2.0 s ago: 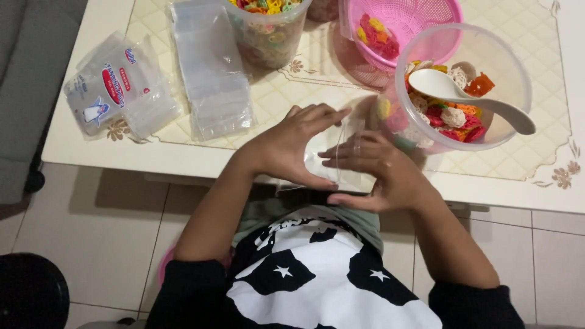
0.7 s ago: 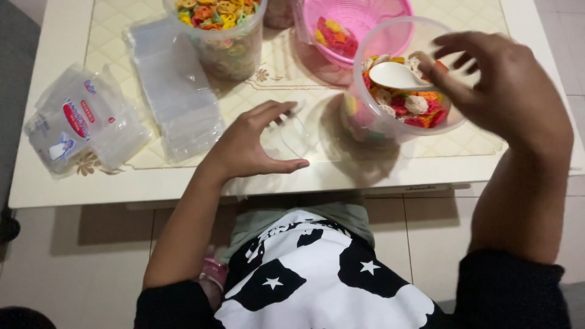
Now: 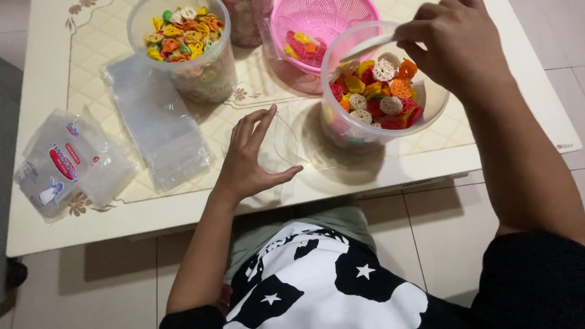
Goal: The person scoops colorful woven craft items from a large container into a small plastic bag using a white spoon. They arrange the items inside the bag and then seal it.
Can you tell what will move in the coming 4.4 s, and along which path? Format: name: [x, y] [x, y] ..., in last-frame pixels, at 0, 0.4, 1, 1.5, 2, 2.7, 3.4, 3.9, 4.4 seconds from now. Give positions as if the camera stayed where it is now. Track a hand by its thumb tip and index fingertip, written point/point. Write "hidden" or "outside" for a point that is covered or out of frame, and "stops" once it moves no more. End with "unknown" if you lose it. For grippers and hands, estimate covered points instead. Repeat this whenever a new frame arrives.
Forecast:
white plastic spoon: [375, 46] [373, 47] [359, 57] [368, 66] [367, 75] [371, 81] [377, 71] [378, 70] [353, 82]
small clear plastic bag: [270, 151] [270, 150] [270, 151] [270, 151] [271, 145] [268, 138] [266, 140] [266, 140] [273, 135]
orange woven piece: hidden hidden hidden hidden [348, 98] [346, 100] [351, 80] [354, 78] [320, 95]
left hand: [301, 167]/[274, 108] [299, 166]/[274, 111] [299, 168]/[275, 113] [298, 169]/[275, 113] [300, 163]/[277, 105] [296, 154]/[270, 97] [295, 153]/[270, 97] [295, 154]/[273, 100] [306, 153]/[272, 92]
right hand: [401, 41]/[399, 39] [404, 36]/[395, 37] [388, 48]/[378, 48] [387, 64]/[389, 58] [383, 71]/[387, 69] [389, 74]/[397, 72] [398, 68]/[408, 65] [406, 64]/[414, 66] [379, 73]/[392, 71]

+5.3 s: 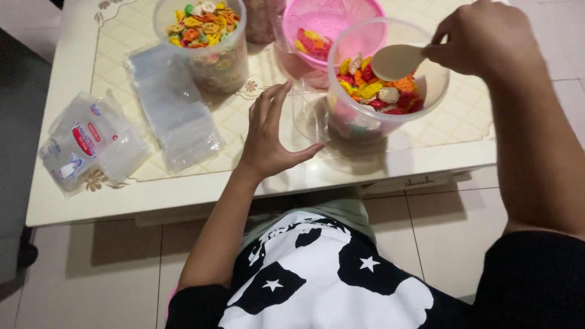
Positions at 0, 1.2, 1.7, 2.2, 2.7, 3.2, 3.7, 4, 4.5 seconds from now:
white plastic spoon: [409, 58] [406, 59] [398, 62] [349, 100] [409, 61] [390, 74] [372, 75] stops
small clear plastic bag: [292, 123] [294, 124] [293, 124] [288, 125] [290, 124] [292, 123] [285, 124] [277, 110] [276, 126]
orange woven piece: hidden hidden hidden hidden hidden hidden hidden [255, 121] [238, 139]
yellow woven piece: hidden [378, 60] [366, 73] [312, 129] [301, 131] [289, 133] [277, 136] [276, 120] [259, 138]
left hand: [323, 146]/[291, 84] [323, 149]/[297, 88] [322, 148]/[296, 90] [326, 147]/[293, 87] [327, 148]/[294, 88] [330, 149]/[294, 89] [321, 145]/[255, 88] [259, 137]/[261, 122] [261, 135]/[265, 116]
right hand: [424, 53]/[442, 49] [424, 57]/[439, 59] [416, 64]/[437, 71] [374, 96]/[383, 92] [433, 59]/[443, 62] [409, 56]/[415, 51] [327, 136]/[314, 130] [338, 135]/[325, 127] [384, 82]/[389, 88]

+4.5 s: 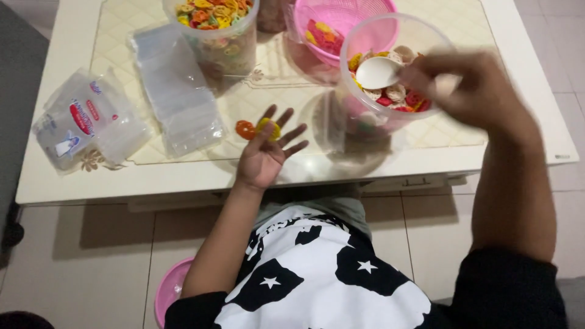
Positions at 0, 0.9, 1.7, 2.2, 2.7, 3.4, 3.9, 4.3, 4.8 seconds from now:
white plastic spoon: [391, 73] [429, 64] [411, 86] [397, 89] [401, 85] [401, 85] [401, 85] [401, 85] [401, 93]
small clear plastic bag: [285, 119] [278, 116] [280, 115] [281, 114] [287, 114] [283, 122] [265, 123] [260, 125] [263, 130]
orange woven piece: [245, 130] [239, 133] [240, 133] [243, 131] [246, 132] [239, 133] [226, 130] [222, 130] [227, 132]
yellow woven piece: [268, 130] [262, 130] [264, 130] [266, 129] [270, 130] [263, 133] [250, 133] stops
left hand: [270, 127]/[274, 107] [263, 126]/[266, 111] [265, 127]/[268, 110] [266, 125]/[271, 108] [270, 126]/[278, 109] [303, 153]/[289, 93] [294, 151]/[288, 93] [283, 141]/[275, 92] [279, 137]/[273, 100]
right hand: [403, 80]/[407, 87] [450, 52]/[456, 49] [426, 78]/[437, 73] [412, 84]/[417, 81] [385, 102]/[389, 37] [318, 156]/[318, 78] [304, 162]/[310, 93] [338, 146]/[341, 81] [421, 87]/[431, 93]

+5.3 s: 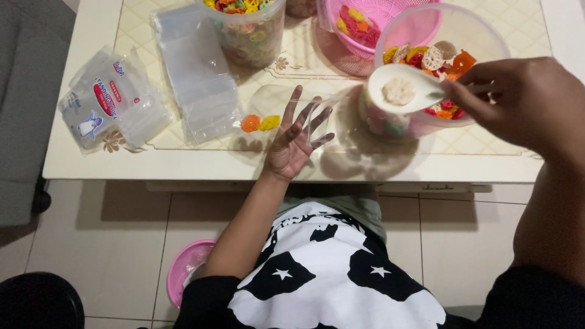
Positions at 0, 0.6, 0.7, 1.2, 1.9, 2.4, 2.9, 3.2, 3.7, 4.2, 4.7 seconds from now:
white plastic spoon: [421, 90] [366, 123] [363, 125] [360, 134] [349, 146] [349, 138] [476, 100] [479, 59] [442, 77] [438, 85] [461, 70]
small clear plastic bag: [288, 121] [294, 116] [294, 116] [295, 122] [305, 130] [297, 126] [278, 140] [279, 142] [281, 136] [280, 134] [278, 118]
orange woven piece: [250, 122] [251, 122] [251, 122] [250, 124] [253, 110] [254, 114] [247, 111] [250, 108] [252, 108] [251, 108] [246, 112]
white woven piece: [399, 91] [336, 122] [331, 124] [327, 135] [316, 147] [304, 135] [278, 141] [274, 142] [275, 138] [275, 135] [277, 126]
white woven piece: hidden hidden hidden hidden hidden hidden hidden hidden hidden [407, 97] [425, 80]
left hand: [300, 126]/[299, 88] [309, 129]/[303, 85] [310, 130]/[303, 85] [318, 149]/[307, 89] [303, 160]/[318, 83] [293, 149]/[308, 84] [269, 170]/[306, 93] [263, 170]/[307, 94] [270, 166]/[302, 93] [271, 161]/[301, 90] [283, 139]/[294, 85]
right hand: [447, 88]/[457, 94] [389, 119]/[406, 125] [385, 122]/[407, 124] [379, 129]/[410, 134] [374, 152]/[400, 143] [376, 143]/[409, 149] [505, 98]/[506, 114] [505, 59]/[515, 62] [459, 73]/[473, 73] [457, 81]/[469, 82] [486, 66]/[504, 67]

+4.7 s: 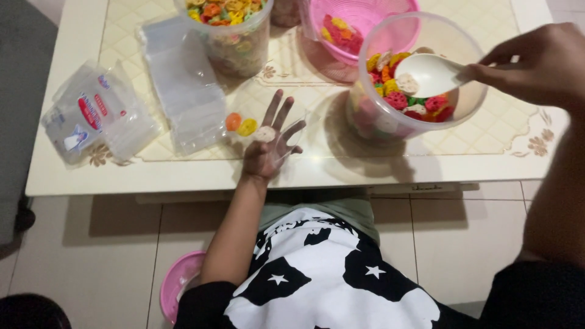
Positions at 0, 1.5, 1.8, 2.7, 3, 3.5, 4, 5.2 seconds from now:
white plastic spoon: [439, 74] [329, 134] [337, 131] [330, 144] [331, 138] [330, 130] [340, 110] [313, 164]
small clear plastic bag: [265, 126] [279, 126] [283, 125] [295, 128] [292, 126] [296, 129] [279, 127] [295, 126]
orange woven piece: [233, 122] [230, 116] [235, 120] [247, 115] [243, 114] [255, 122] [239, 123] [245, 130]
yellow woven piece: [247, 127] [250, 123] [253, 124] [266, 121] [262, 119] [275, 123] [255, 122] [266, 124]
white woven piece: [264, 134] [274, 133] [276, 132] [286, 134] [281, 129] [290, 135] [273, 129] [278, 129]
white woven piece: [407, 84] [290, 147] [293, 138] [290, 125] [289, 121] [295, 114] [272, 110] [278, 112]
left hand: [271, 147]/[280, 93] [290, 160]/[296, 86] [294, 149]/[295, 88] [301, 143]/[307, 97] [295, 131]/[298, 94] [311, 142]/[314, 102] [272, 111]/[284, 102] [258, 109]/[300, 112]
right hand: [463, 70]/[480, 70] [350, 143]/[376, 145] [360, 141]/[383, 151] [350, 145]/[359, 143] [352, 140]/[384, 155] [355, 140]/[378, 150] [356, 152]/[388, 145] [334, 160]/[322, 141]

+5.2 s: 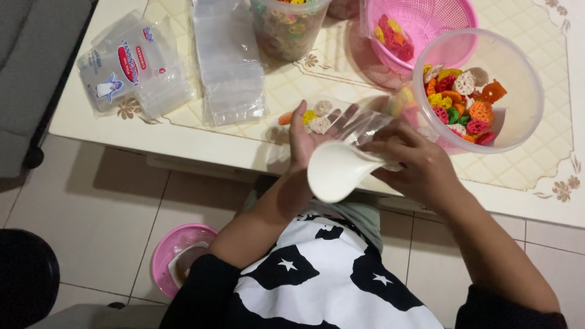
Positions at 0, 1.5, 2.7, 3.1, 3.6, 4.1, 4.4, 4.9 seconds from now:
white plastic spoon: [347, 168] [329, 192] [363, 196] [387, 187] [404, 142] [415, 118] [387, 123] [380, 139]
small clear plastic bag: [336, 126] [338, 115] [362, 132] [350, 111] [371, 96] [358, 95] [331, 105] [307, 99]
orange woven piece: [285, 119] [282, 93] [319, 119] [303, 109] [341, 102] [323, 96] [300, 95] [269, 90]
yellow woven piece: [308, 118] [301, 98] [331, 118] [314, 105] [349, 95] [335, 93] [312, 92] [284, 88]
white woven piece: [319, 125] [314, 120] [341, 127] [326, 108] [362, 101] [348, 102] [321, 106] [291, 103]
white woven piece: [323, 108] [320, 87] [338, 98] [309, 81] [335, 80] [324, 70] [309, 72] [288, 70]
left hand: [304, 101]/[341, 112] [270, 74]/[320, 46] [323, 103]/[339, 107] [300, 97]/[308, 85] [314, 97]/[328, 95] [311, 101]/[324, 97] [298, 95]/[344, 69] [271, 85]/[320, 71]
right hand: [370, 168]/[364, 147] [355, 179]/[342, 159] [409, 175]/[387, 171] [433, 172]/[398, 136] [435, 146]/[409, 123] [402, 143]/[406, 121] [362, 149]/[368, 153] [387, 174]/[391, 138]

